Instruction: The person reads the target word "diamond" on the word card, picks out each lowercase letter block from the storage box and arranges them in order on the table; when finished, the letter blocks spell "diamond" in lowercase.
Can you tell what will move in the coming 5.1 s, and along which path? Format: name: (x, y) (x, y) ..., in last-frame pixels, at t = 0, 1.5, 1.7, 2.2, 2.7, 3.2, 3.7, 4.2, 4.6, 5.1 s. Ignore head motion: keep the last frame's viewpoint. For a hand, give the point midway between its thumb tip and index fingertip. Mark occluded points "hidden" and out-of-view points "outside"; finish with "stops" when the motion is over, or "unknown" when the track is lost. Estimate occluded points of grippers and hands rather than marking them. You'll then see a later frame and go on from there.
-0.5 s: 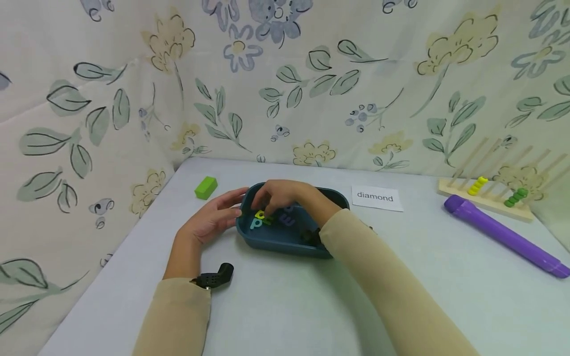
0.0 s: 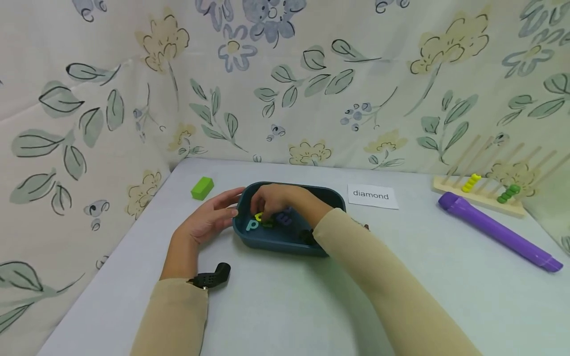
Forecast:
yellow letter a block: (259, 217) (265, 208) (264, 203) (268, 196) (278, 190) (291, 191) (315, 181) (336, 184) (356, 194) (371, 205)
right hand: (256, 219) (266, 210) (265, 206) (269, 197) (279, 191) (291, 192) (317, 184) (339, 187) (356, 196) (373, 208)

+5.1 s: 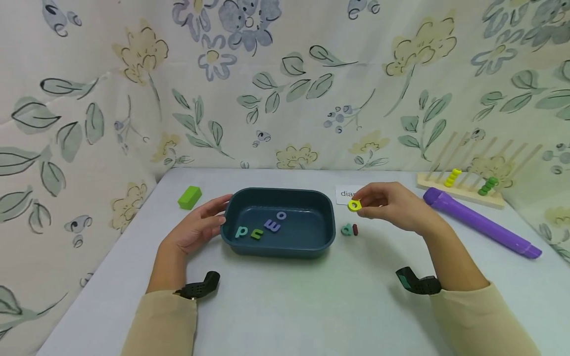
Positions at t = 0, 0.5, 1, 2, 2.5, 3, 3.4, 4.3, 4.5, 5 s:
yellow letter a block: (354, 205) (368, 213) (371, 220) (368, 230) (366, 230) stops
right hand: (357, 207) (370, 216) (372, 223) (370, 233) (368, 233) (366, 232) (366, 233) (367, 233) (367, 233) (368, 228)

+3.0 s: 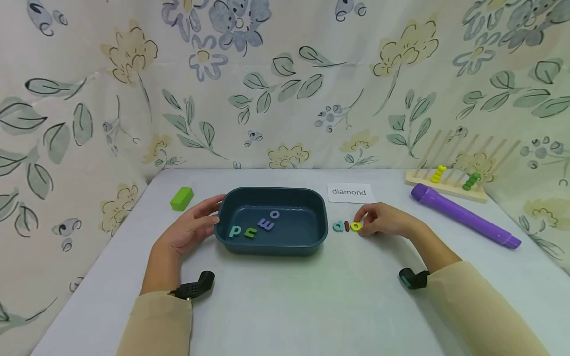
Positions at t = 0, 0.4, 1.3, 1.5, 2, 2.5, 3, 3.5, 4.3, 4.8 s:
right hand: (357, 228) (358, 229) (358, 229) (359, 229) (359, 224) (355, 207) (339, 193) (327, 184) (293, 184) (277, 191)

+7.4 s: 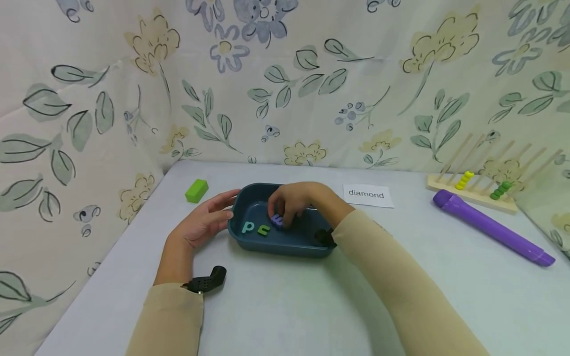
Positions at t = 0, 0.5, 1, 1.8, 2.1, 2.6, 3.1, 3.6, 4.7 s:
purple letter m block: (278, 220) (282, 209) (285, 200) (304, 201) (314, 195) (332, 190) (343, 188) (353, 194) (385, 207)
right hand: (277, 223) (279, 211) (281, 204) (301, 204) (308, 197) (329, 191) (338, 189) (349, 198) (380, 210)

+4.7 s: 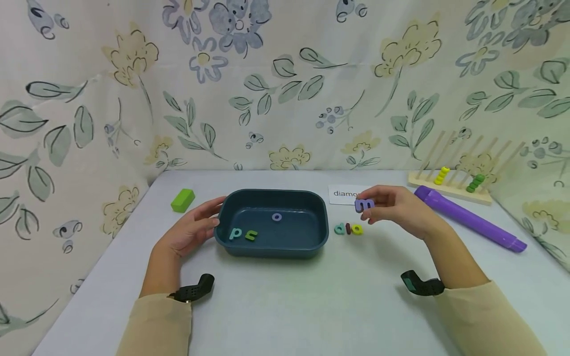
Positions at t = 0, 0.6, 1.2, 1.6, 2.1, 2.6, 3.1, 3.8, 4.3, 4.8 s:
purple letter m block: (364, 205) (374, 212) (375, 217) (371, 226) stops
right hand: (360, 208) (371, 214) (372, 220) (370, 228) (369, 231) (369, 231) (369, 232) (369, 232) (368, 232) (369, 228)

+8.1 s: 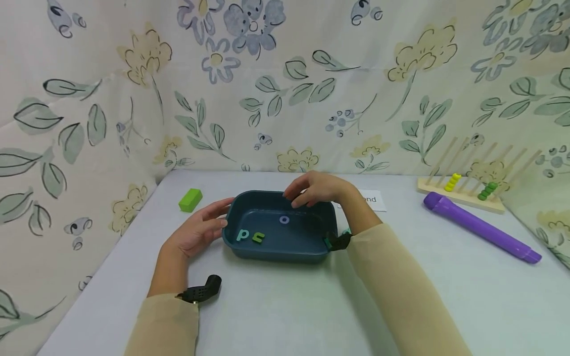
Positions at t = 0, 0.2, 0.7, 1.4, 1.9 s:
right hand: (288, 202) (287, 209) (283, 213) (281, 220) (277, 230)

